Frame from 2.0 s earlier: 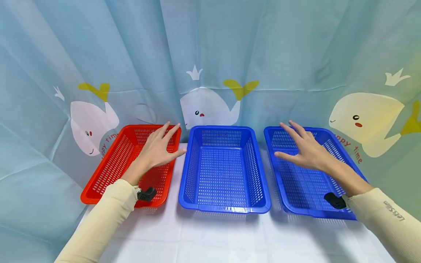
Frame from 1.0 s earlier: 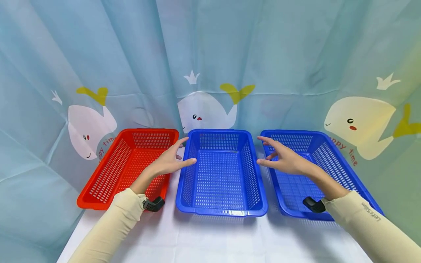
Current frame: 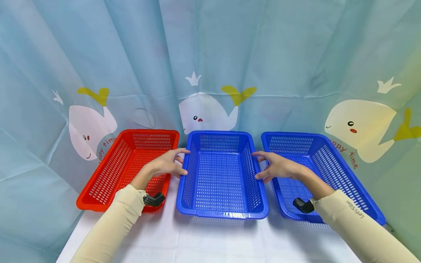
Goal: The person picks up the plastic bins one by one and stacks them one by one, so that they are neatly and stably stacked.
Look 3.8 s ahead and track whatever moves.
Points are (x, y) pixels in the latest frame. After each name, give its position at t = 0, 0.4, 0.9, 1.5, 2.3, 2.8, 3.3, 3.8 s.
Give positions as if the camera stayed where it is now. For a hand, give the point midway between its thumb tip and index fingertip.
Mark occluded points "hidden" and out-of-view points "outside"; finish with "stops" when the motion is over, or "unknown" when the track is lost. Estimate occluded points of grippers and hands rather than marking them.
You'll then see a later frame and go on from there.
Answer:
blue plastic basket: (221, 176) (221, 176) (221, 177) (221, 176) (226, 166) (227, 162) (227, 163) (217, 160)
left hand: (196, 162) (196, 163) (196, 163) (197, 163) (197, 152) (196, 148) (195, 148) (183, 146)
right hand: (261, 165) (262, 167) (262, 167) (262, 167) (274, 154) (276, 151) (277, 151) (267, 148)

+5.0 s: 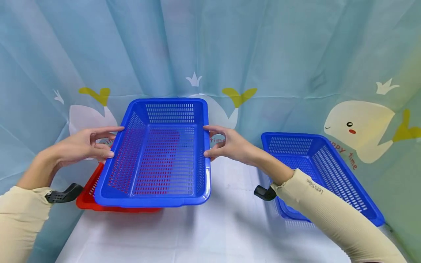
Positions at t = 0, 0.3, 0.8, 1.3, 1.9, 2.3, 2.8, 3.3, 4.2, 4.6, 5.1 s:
blue plastic basket: (160, 155) (150, 154) (133, 157) (130, 159) (129, 159) (130, 162) (133, 166) (134, 169) stops
left hand: (126, 142) (115, 141) (99, 142) (98, 145) (98, 146) (103, 151) (107, 155) (108, 157) stops
right hand: (212, 141) (202, 140) (186, 144) (179, 144) (175, 146) (175, 150) (175, 154) (176, 157) (176, 159) stops

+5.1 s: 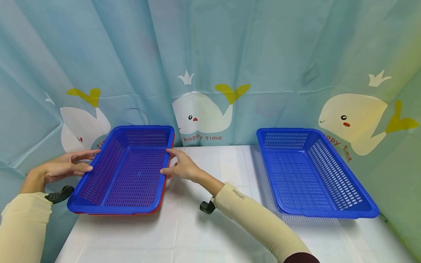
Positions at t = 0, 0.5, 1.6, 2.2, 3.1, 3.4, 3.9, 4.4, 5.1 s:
blue plastic basket: (131, 171) (130, 172) (130, 172) (131, 172) (131, 172) (131, 172) (132, 173) (136, 174) (146, 176)
red plastic basket: (130, 175) (130, 175) (130, 175) (130, 175) (131, 175) (131, 175) (132, 176) (136, 177) (146, 179)
left hand: (104, 160) (104, 159) (106, 162) (108, 163) (107, 163) (107, 163) (108, 164) (112, 166) (121, 168)
right hand: (171, 161) (170, 158) (171, 161) (171, 162) (171, 162) (171, 162) (172, 163) (176, 165) (188, 166)

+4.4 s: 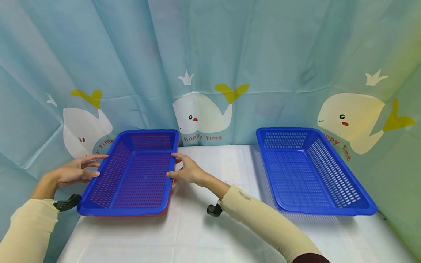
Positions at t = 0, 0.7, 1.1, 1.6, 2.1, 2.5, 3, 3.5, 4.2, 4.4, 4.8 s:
blue plastic basket: (137, 174) (147, 175) (156, 176) (168, 176) (184, 176) (194, 175) (205, 175) (209, 174) stops
red plastic basket: (137, 177) (147, 178) (155, 179) (168, 178) (184, 179) (194, 178) (205, 178) (208, 177) stops
left hand: (114, 166) (122, 168) (130, 168) (143, 168) (158, 167) (168, 167) (180, 166) (183, 165) (182, 166) (182, 166) (182, 159)
right hand: (177, 164) (189, 166) (197, 166) (210, 167) (226, 166) (236, 166) (247, 165) (251, 166) (250, 165) (251, 165) (254, 159)

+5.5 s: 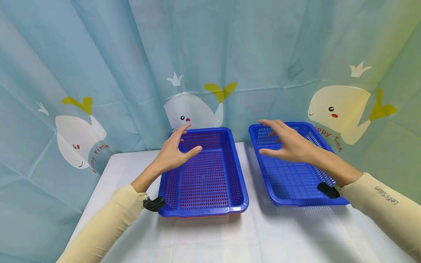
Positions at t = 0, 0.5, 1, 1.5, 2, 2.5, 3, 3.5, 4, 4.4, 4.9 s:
blue plastic basket: (297, 164) (297, 164) (297, 164) (297, 164) (297, 164) (297, 164) (297, 164) (298, 164) (301, 159) (301, 152) (301, 145)
left hand: (204, 136) (233, 134) (262, 133) (273, 134) (272, 146) (270, 154) (270, 154) (270, 154) (271, 149) (271, 141) (268, 134)
right hand: (267, 137) (293, 135) (318, 131) (332, 134) (339, 140) (338, 150) (337, 151) (337, 152) (343, 146) (346, 139) (349, 130)

